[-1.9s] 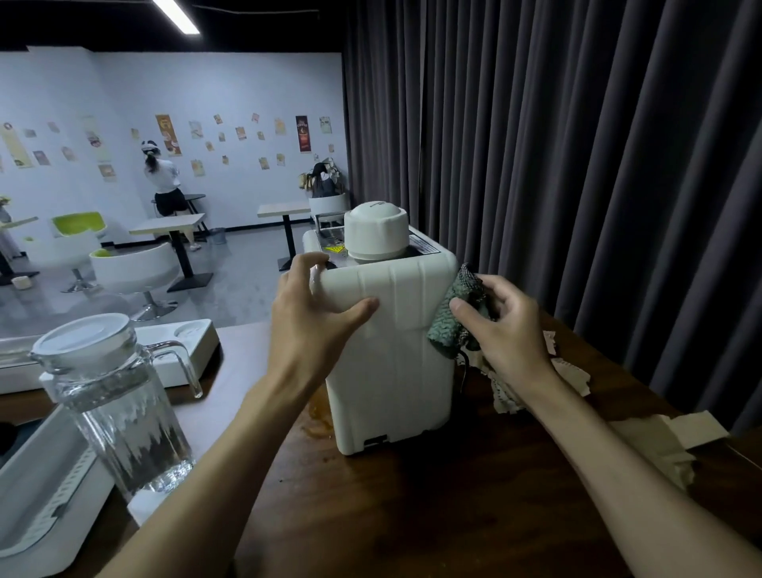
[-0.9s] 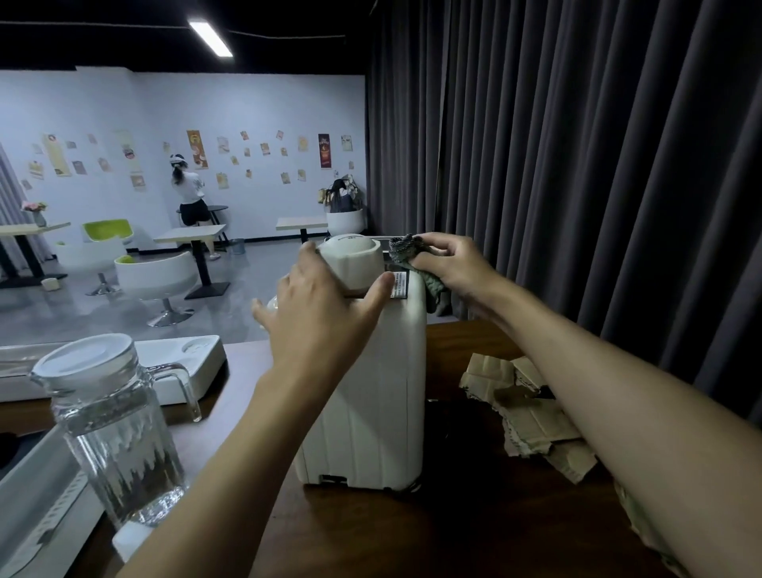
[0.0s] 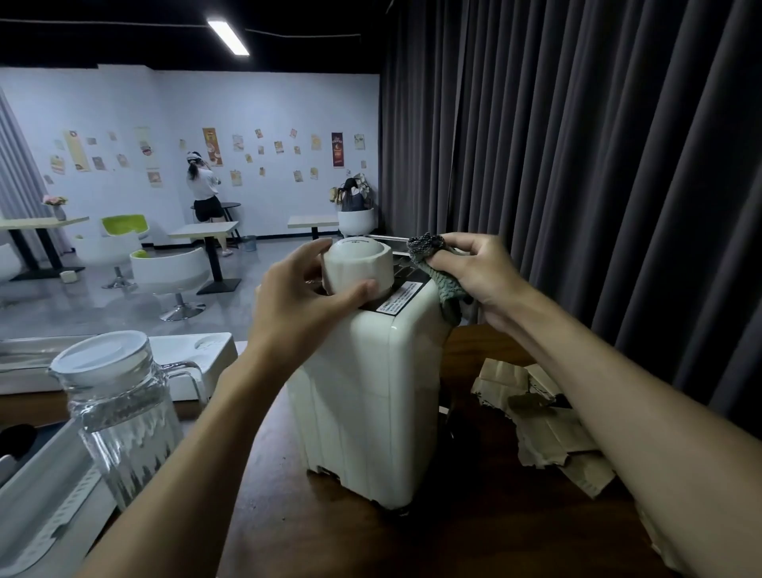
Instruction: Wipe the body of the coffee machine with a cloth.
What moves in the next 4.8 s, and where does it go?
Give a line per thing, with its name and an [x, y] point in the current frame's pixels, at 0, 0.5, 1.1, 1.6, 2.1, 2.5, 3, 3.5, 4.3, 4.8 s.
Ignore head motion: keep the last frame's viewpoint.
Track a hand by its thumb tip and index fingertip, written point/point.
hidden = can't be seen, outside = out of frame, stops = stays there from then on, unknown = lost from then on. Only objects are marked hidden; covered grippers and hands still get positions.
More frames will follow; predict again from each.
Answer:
white coffee machine: [371, 367] [383, 366] [395, 369] [399, 373] [391, 366] stops
green knitted cloth: [438, 271] [451, 278] [460, 285] [471, 301] [445, 316] [415, 331] [403, 328] [398, 334] [431, 332] [362, 332]
left hand: [376, 284]/[348, 246] [364, 274]/[330, 241] [366, 271]/[349, 232] [381, 299]/[372, 269] [354, 311]/[372, 296] [354, 313]/[372, 297] [354, 315]/[371, 296] [353, 317]/[371, 295] [341, 308]/[370, 293] [318, 305]/[335, 296]
right hand: [428, 260]/[423, 248] [440, 258]/[431, 250] [455, 258]/[454, 247] [465, 279]/[470, 258] [448, 318]/[460, 301] [416, 328]/[430, 299] [396, 332]/[422, 312] [413, 335]/[402, 301] [429, 326]/[447, 317] [355, 353]/[365, 332]

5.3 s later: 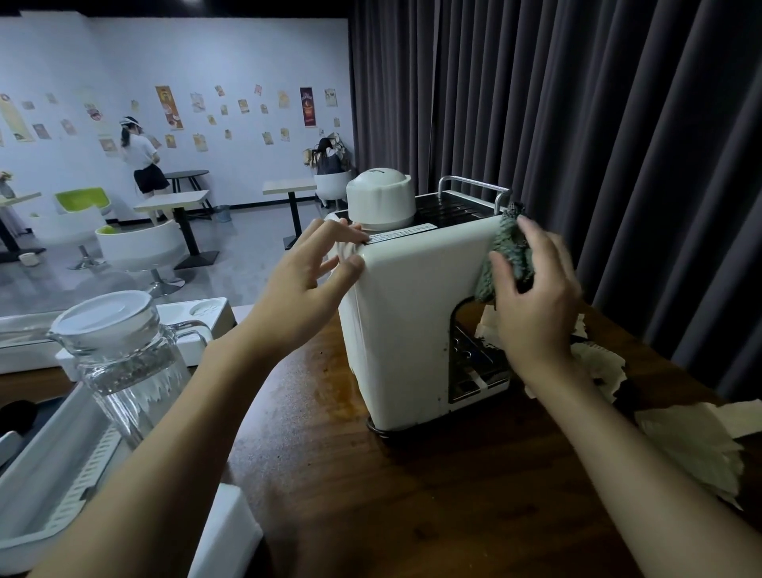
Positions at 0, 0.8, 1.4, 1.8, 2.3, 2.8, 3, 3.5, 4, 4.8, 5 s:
green knitted cloth: [505, 255] [445, 291] [413, 308] [441, 316] [398, 345] [437, 342] [403, 354] [432, 360] [381, 395] [399, 409] [421, 407]
left hand: [357, 254]/[370, 242] [360, 253]/[370, 246] [360, 253]/[370, 246] [359, 254]/[369, 245] [358, 254]/[370, 245] [359, 254]/[369, 245] [359, 255]/[369, 247] [372, 266]/[373, 246] [376, 273]/[372, 247] stops
right hand: [497, 252]/[522, 220] [438, 295]/[450, 262] [405, 320]/[418, 284] [436, 326]/[447, 294] [390, 359]/[398, 325] [427, 347]/[445, 321] [388, 371]/[405, 338] [425, 378]/[433, 345] [377, 414]/[376, 388] [392, 440]/[390, 415] [419, 427]/[417, 408]

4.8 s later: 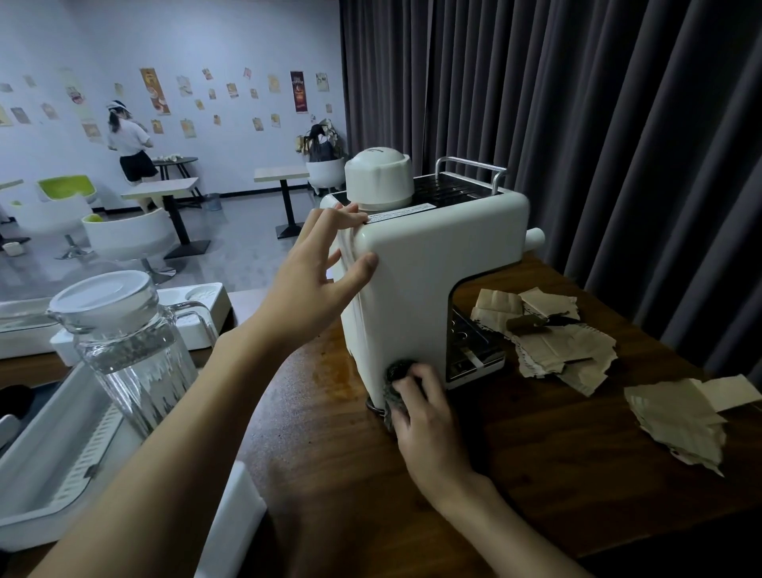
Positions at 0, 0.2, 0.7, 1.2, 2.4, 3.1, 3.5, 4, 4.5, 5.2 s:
green knitted cloth: [398, 387] [419, 385] [490, 362] [466, 377] [437, 388] [414, 408] [412, 402] [426, 383] [449, 378] [488, 375]
left hand: [377, 252]/[372, 225] [377, 252]/[371, 226] [380, 253]/[372, 227] [380, 252]/[374, 227] [365, 308]/[355, 262] [411, 397]/[400, 393] [411, 388]/[413, 373] [412, 390]/[398, 358] [406, 373]/[413, 357] [372, 283]/[381, 222]
right hand: [391, 418]/[389, 393] [417, 405]/[415, 386] [491, 367]/[497, 350] [465, 387]/[470, 365] [431, 390]/[436, 362] [443, 403]/[450, 405] [418, 403]/[413, 366] [439, 389]/[430, 350] [452, 385]/[463, 357] [490, 376]/[500, 354]

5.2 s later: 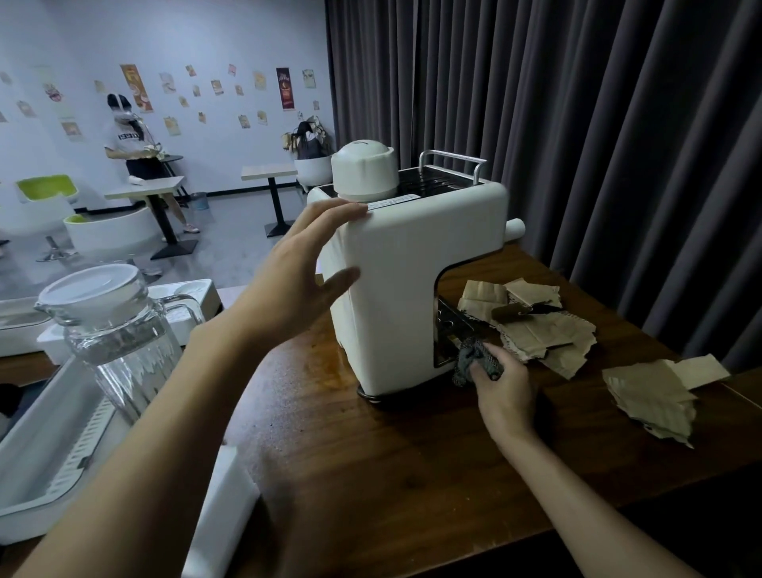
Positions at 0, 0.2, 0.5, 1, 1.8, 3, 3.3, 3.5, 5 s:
green knitted cloth: [474, 361] [465, 364] [435, 375] [389, 382] [416, 336] [410, 277] [397, 272] [376, 276] [467, 212]
left hand: [358, 272]/[366, 213] [360, 271]/[365, 210] [360, 272]/[366, 211] [352, 279]/[364, 208] [338, 276]/[361, 208] [330, 261]/[363, 206] [350, 273]/[363, 208] [347, 273]/[363, 209] [366, 269]/[353, 206]
right hand: [475, 362]/[485, 340] [461, 363]/[475, 341] [427, 379]/[446, 356] [385, 397]/[389, 370] [413, 342]/[423, 318] [414, 284]/[422, 256] [401, 280]/[409, 252] [383, 284]/[384, 253] [473, 219]/[478, 189]

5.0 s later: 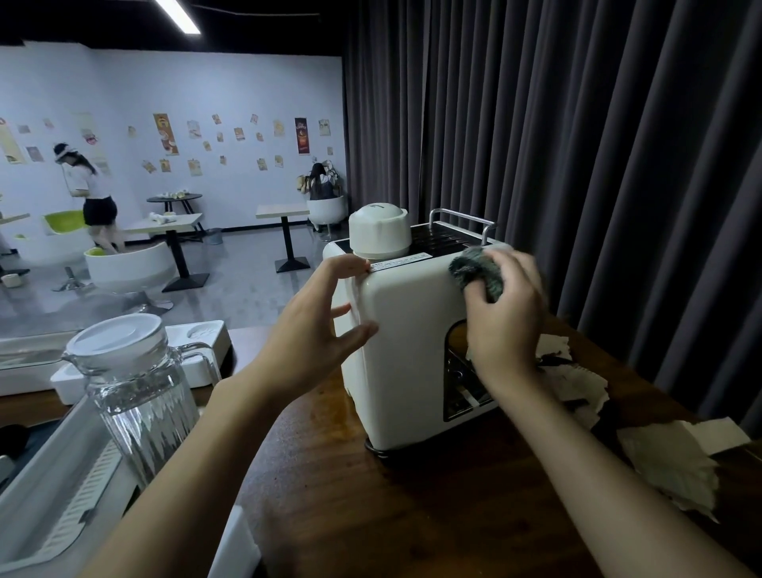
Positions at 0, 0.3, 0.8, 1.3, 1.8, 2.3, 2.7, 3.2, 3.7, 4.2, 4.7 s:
green knitted cloth: [476, 272] [426, 294] [477, 294] [475, 283] [439, 250] [440, 250] [442, 250] [445, 247] [455, 245] [457, 245] [444, 247]
left hand: [379, 326]/[368, 266] [378, 324]/[368, 266] [379, 303]/[347, 226] [391, 266]/[375, 228] [386, 239]/[357, 200] [398, 236]/[360, 204] [383, 244]/[373, 192] [393, 239]/[375, 201] [378, 247]/[363, 192] [370, 253]/[368, 194] [348, 240]/[353, 190]
right hand: [482, 279]/[486, 251] [439, 304]/[436, 268] [483, 301]/[485, 272] [477, 290]/[477, 258] [447, 252]/[435, 226] [445, 250]/[435, 225] [446, 251]/[436, 226] [446, 248]/[439, 217] [453, 245]/[451, 215] [455, 245]/[453, 217] [446, 248]/[440, 223]

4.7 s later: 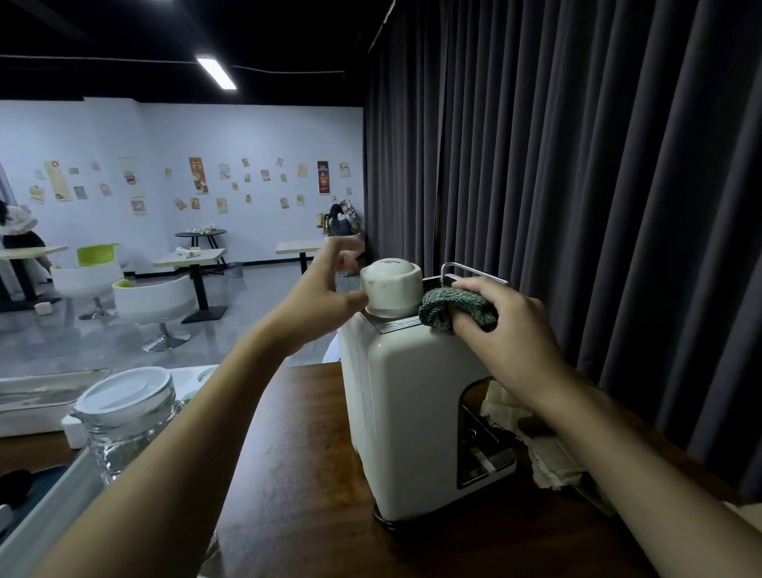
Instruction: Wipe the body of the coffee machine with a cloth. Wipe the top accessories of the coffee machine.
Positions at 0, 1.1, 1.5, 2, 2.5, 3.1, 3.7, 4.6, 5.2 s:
green knitted cloth: [455, 309] [456, 309] [456, 309] [455, 309] [455, 309] [454, 309] [454, 309] [585, 407] [595, 481]
round white coffee machine cap: [392, 287] [393, 286] [394, 286] [391, 286] [392, 285] [391, 286] [392, 283] [468, 381] [530, 485]
left hand: [359, 296]/[365, 248] [361, 300]/[374, 247] [358, 301]/[374, 247] [355, 299]/[367, 245] [360, 290]/[369, 239] [366, 285]/[394, 244] [389, 305]/[374, 254] [478, 428]/[446, 342] [551, 528]/[513, 437]
right hand: [457, 310]/[451, 284] [454, 310]/[453, 280] [452, 312]/[456, 281] [453, 311]/[456, 283] [454, 312]/[456, 283] [454, 313]/[456, 284] [454, 313]/[456, 284] [574, 405]/[581, 368] [587, 476]/[572, 440]

